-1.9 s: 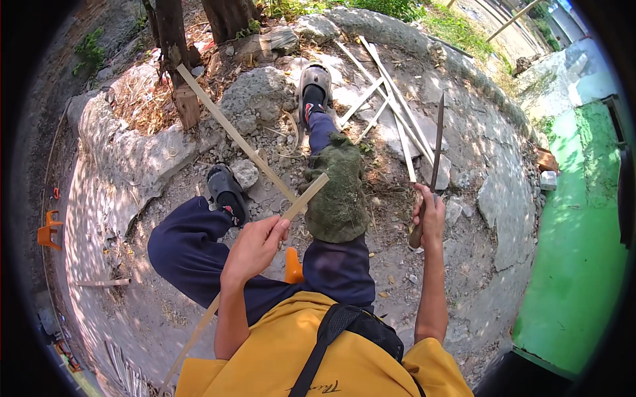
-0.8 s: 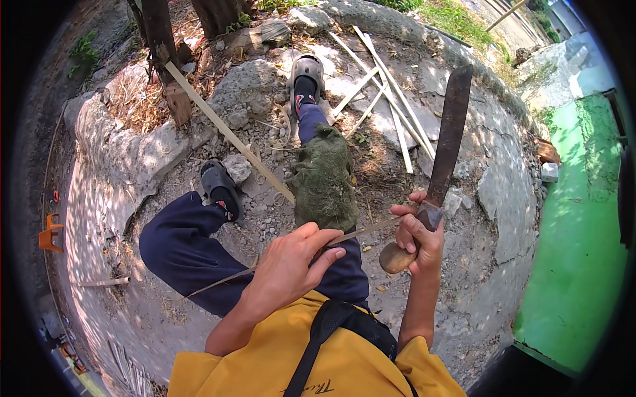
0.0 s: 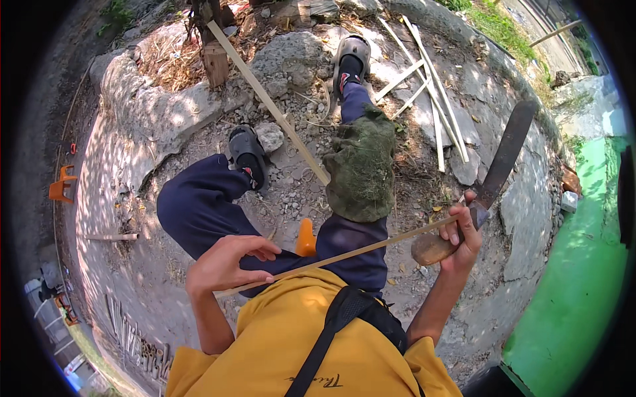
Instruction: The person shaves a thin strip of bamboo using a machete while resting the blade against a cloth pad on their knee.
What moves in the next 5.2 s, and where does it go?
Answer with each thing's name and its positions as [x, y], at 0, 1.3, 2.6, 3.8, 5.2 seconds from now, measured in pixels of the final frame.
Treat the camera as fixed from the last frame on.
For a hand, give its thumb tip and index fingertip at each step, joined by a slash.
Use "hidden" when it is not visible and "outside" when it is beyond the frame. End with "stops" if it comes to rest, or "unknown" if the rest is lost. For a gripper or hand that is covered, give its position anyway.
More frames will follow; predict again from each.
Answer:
machete with wooden handle: [493, 185] [512, 181] [383, 143] [335, 165] [332, 159]
thin bamboo strip: [326, 261] [319, 261] [327, 209] [366, 179] [368, 177]
left hand: [273, 282]/[276, 248] [277, 279]/[284, 273] [328, 216]/[324, 226] [348, 193]/[348, 191] [351, 193]/[349, 192]
right hand: [466, 206]/[469, 190] [511, 189]/[498, 170] [391, 209]/[400, 204] [370, 213]/[383, 201] [364, 210]/[381, 201]

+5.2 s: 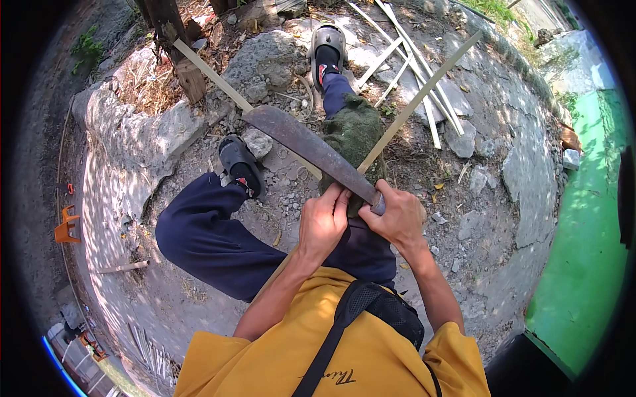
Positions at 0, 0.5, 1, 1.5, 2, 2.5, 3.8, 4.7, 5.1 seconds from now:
left hand: [347, 189]/[345, 188] [348, 189]/[348, 188] [349, 191]/[349, 190] [349, 189]/[346, 192] [346, 194]/[346, 198] [347, 189]/[344, 200] [346, 198]/[341, 213] [348, 189]/[344, 199] [351, 191]/[347, 204]

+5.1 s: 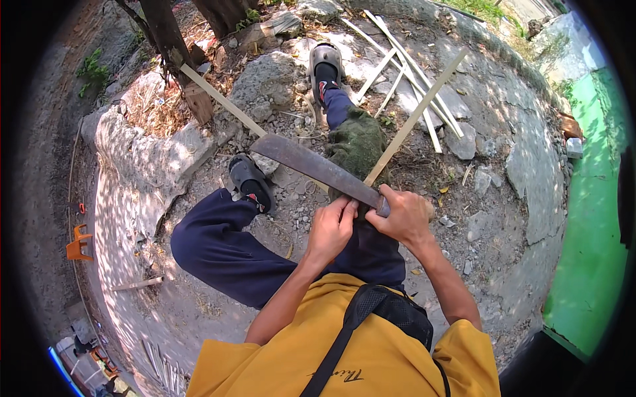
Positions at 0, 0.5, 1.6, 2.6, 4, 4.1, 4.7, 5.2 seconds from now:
machete with wooden handle: [329, 174] [328, 174] [332, 168] [335, 171] [335, 161] [335, 161] [330, 168] [335, 163]
thin bamboo strip: [368, 182] [366, 180] [351, 209] [353, 206] [309, 257] [312, 253] [331, 219] [337, 221]
left hand: [354, 198]/[351, 211] [354, 196]/[352, 208] [335, 230]/[332, 238] [356, 208]/[350, 223] [305, 272]/[297, 255] [319, 252]/[312, 238] [355, 195]/[357, 203] [338, 221]/[342, 235]

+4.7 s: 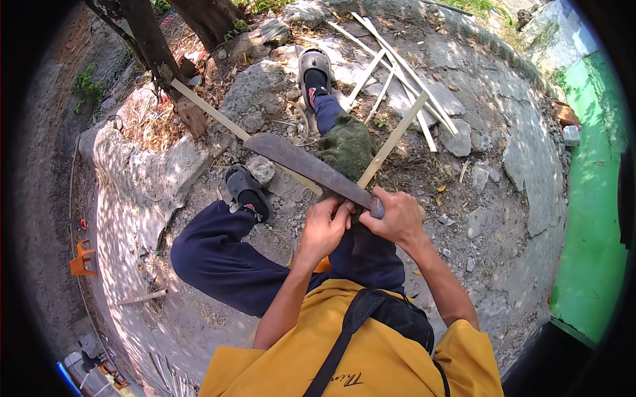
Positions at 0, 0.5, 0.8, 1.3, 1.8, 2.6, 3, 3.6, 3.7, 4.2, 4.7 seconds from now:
machete with wooden handle: [323, 175] [327, 170] [324, 175] [328, 166] [321, 183] [324, 175] [330, 165] [321, 177] [320, 178] [317, 159] [323, 155]
thin bamboo strip: [326, 226] [332, 228] [346, 207] [330, 232] [344, 208] [332, 223] [307, 268] [323, 227] [331, 212] [334, 193] [322, 221]
left hand: [349, 201]/[352, 208] [333, 228]/[338, 242] [348, 204]/[351, 218] [331, 231]/[333, 249] [344, 206]/[348, 221] [331, 226]/[332, 241] [308, 267]/[309, 282] [323, 227]/[325, 241] [333, 210]/[336, 223] [339, 182]/[339, 201] [323, 220]/[325, 238]
right hand: [366, 212]/[375, 196] [368, 210]/[380, 195] [366, 211]/[377, 197] [368, 208]/[378, 188] [368, 218]/[377, 203] [366, 213]/[375, 198] [371, 208]/[379, 189] [366, 212]/[375, 198] [368, 212]/[377, 198] [363, 197]/[374, 185] [363, 192]/[374, 178]

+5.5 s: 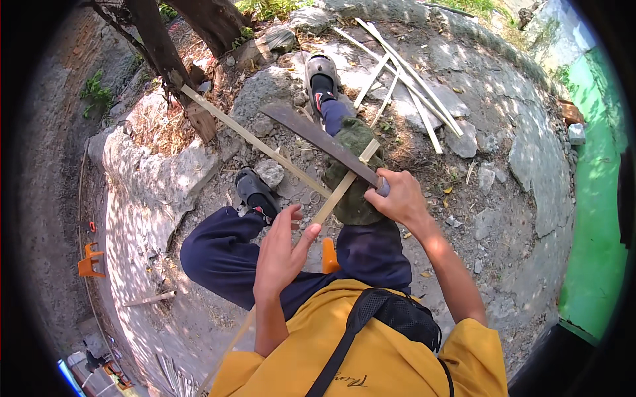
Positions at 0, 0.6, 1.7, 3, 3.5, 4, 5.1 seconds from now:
machete with wooden handle: [333, 149] [333, 157] [333, 155] [332, 156] [336, 154] [347, 141] [457, 149]
thin bamboo strip: [300, 243] [309, 228] [307, 243] [312, 240] [309, 246] [290, 245] [345, 228]
left hand: [307, 222]/[297, 210] [350, 179]/[349, 191] [332, 206]/[331, 219] [333, 209]/[332, 224] [328, 219]/[328, 233] [301, 223]/[303, 236] [349, 230]/[358, 209]
right hand: [370, 190]/[378, 180] [372, 197]/[382, 185] [372, 198]/[379, 182] [370, 198]/[379, 181] [375, 195]/[385, 184] [372, 189]/[381, 189] [431, 190]/[433, 157]

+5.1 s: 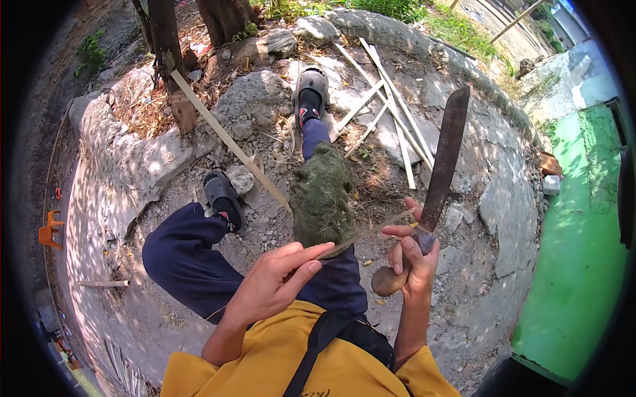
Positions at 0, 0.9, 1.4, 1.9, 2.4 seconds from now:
machete with wooden handle: [435, 197] [449, 203] [449, 208] [433, 214] [443, 206]
thin bamboo strip: [313, 258] [320, 290] [307, 288] [306, 302] [293, 301]
left hand: [317, 262]/[328, 242] [317, 290]/[326, 286] [312, 285]/[318, 277] [311, 305]/[321, 292] [319, 305]/[323, 288]
right hand: [404, 233]/[410, 199] [406, 268]/[413, 203] [403, 259]/[414, 202] [427, 274]/[407, 208] [446, 259]/[425, 202]

